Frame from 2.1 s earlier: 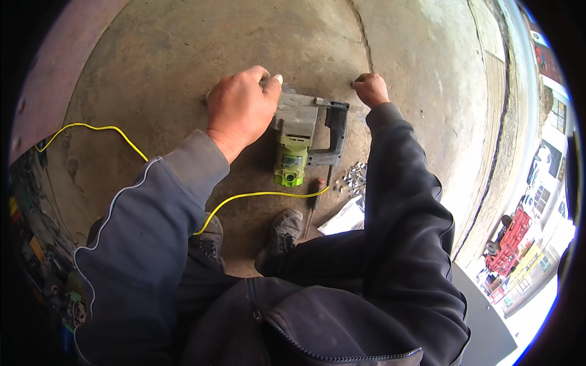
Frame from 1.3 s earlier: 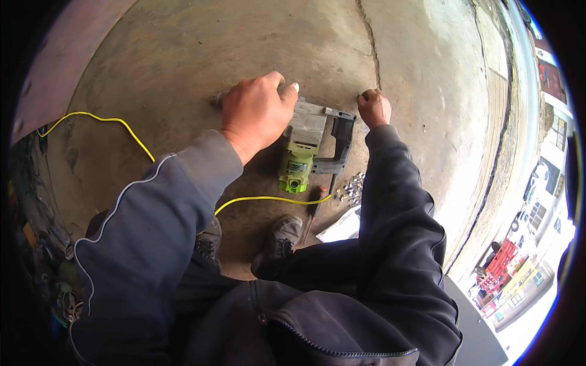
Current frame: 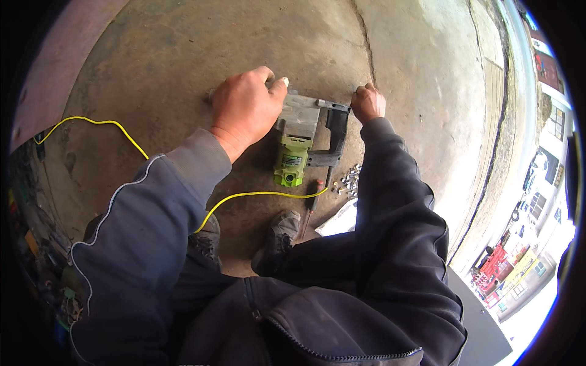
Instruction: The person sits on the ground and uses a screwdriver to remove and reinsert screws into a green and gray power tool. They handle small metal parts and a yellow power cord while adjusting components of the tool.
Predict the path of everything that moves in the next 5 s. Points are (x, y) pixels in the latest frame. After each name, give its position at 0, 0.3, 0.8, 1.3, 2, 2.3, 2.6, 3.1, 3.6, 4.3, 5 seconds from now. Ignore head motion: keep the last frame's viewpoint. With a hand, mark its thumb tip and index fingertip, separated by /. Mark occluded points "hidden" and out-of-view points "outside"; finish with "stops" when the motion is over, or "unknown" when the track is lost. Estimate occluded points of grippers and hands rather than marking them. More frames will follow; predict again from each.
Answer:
small carbon brush with spring: hidden (361, 94) (360, 95) (354, 94) (353, 87) hidden hidden hidden hidden (383, 92) (297, 193)
left hand: (283, 82)/(270, 82) (281, 83)/(268, 85) (283, 81)/(271, 85) (284, 82)/(270, 86) (283, 80)/(270, 83) (285, 82)/(270, 86) (285, 82)/(270, 86) (286, 82)/(270, 89) (284, 81)/(270, 84) (292, 79)/(283, 71) (286, 194)/(305, 180)
right hand: (355, 93)/(357, 96) (365, 89)/(366, 89) (361, 95)/(363, 94) (355, 93)/(358, 93) (351, 89)/(355, 91) (355, 93)/(358, 97) (356, 96)/(357, 98) (354, 90)/(357, 93) (354, 91)/(357, 94) (397, 92)/(389, 100) (309, 178)/(299, 184)

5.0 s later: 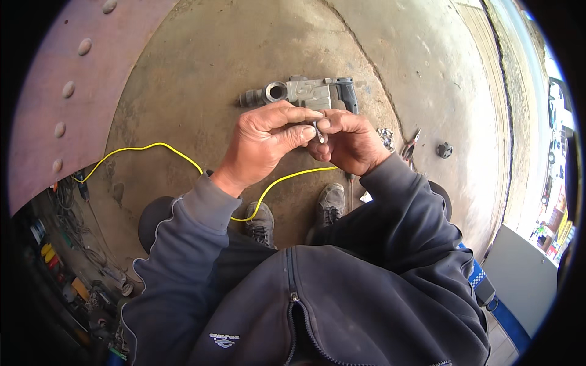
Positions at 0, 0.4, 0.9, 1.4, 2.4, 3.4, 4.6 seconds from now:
small carbon brush with spring: (319, 133) (306, 123) (305, 119) (333, 128) (326, 148) stops
left hand: (310, 134)/(320, 120) (296, 124)/(299, 116) (296, 122)/(300, 116) (274, 93)/(262, 70) (285, 97)/(272, 87) (288, 98)/(274, 81) (287, 98)/(273, 82)
right hand: (324, 121)/(319, 128) (317, 123)/(306, 123) (310, 123)/(307, 120) (331, 126)/(332, 128) (329, 151)/(327, 145) stops

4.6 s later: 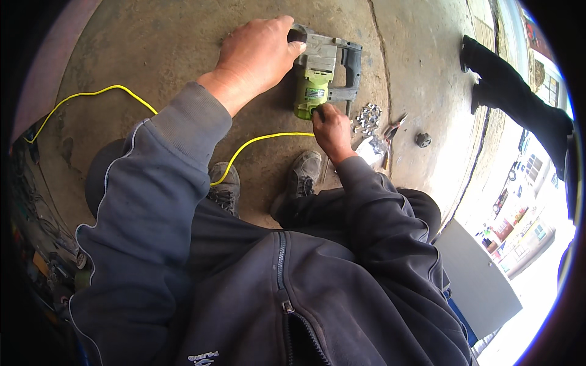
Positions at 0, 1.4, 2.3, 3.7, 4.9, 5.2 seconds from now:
left hand: (298, 46)/(284, 24) (301, 46)/(286, 25) (300, 45)/(282, 22) (298, 45)/(282, 24) (300, 43)/(290, 22) (310, 106)/(312, 89)

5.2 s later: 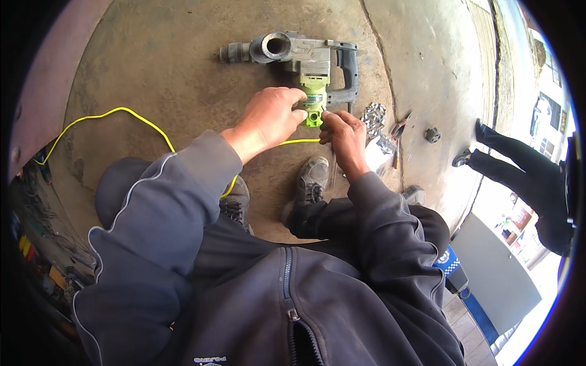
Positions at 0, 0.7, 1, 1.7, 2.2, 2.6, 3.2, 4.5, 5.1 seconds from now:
small carbon brush with spring: (324, 112) (403, 122) (447, 148) (409, 97) (367, 110) (321, 114) (314, 114) (308, 114) (306, 114)
left hand: (306, 113)/(307, 96) (411, 111)/(409, 113) (452, 140)/(450, 138) (401, 88)/(404, 83) (322, 98)/(322, 92) (296, 123)/(295, 120) (300, 119)/(299, 117) (307, 123)/(307, 111) (303, 117)/(307, 110)
right hand: (326, 114)/(322, 120) (410, 123)/(399, 121) (452, 153)/(439, 149) (408, 106)/(404, 93) (363, 116)/(356, 107) (324, 119)/(324, 111) (317, 117)/(317, 111) (388, 100)/(388, 91) (465, 176)/(469, 160)

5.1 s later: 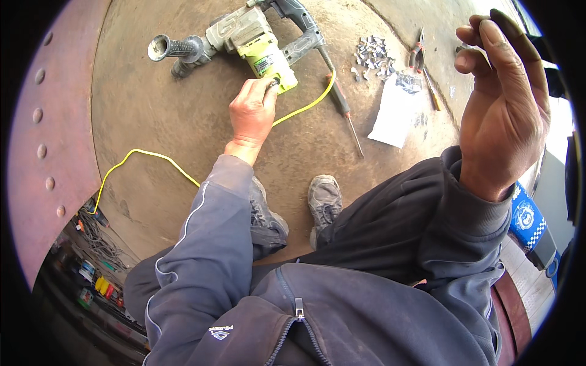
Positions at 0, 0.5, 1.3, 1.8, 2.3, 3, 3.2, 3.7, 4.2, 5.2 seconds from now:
right hand: (503, 49)/(493, 20) (494, 47)/(482, 18) (489, 41)/(476, 14) (485, 40)/(473, 14) (484, 34)/(471, 12) (488, 34)/(478, 12) (487, 30)/(476, 9) (474, 15)/outside outside outside

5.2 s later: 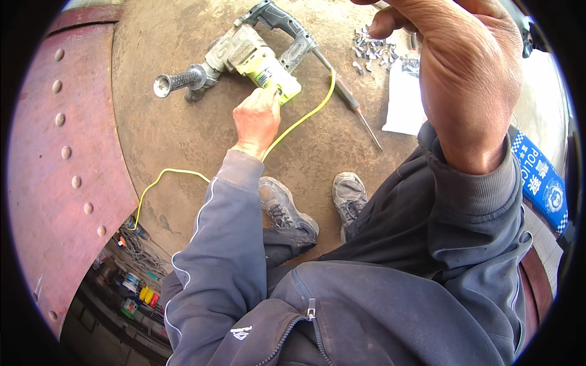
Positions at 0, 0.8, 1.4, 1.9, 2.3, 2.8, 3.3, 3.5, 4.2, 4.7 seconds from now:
red and black handled screwdriver: (354, 105) (354, 105) (354, 105) (354, 105) (354, 105) (357, 106) (358, 27) (299, 68) (291, 78) (292, 76)
right hand: outside outside outside outside (347, 33)/(344, 27) (355, 100)/(359, 91) (355, 33)/(359, 33) (313, 69)/(310, 43) (289, 88)/(292, 66) (290, 88)/(292, 67)

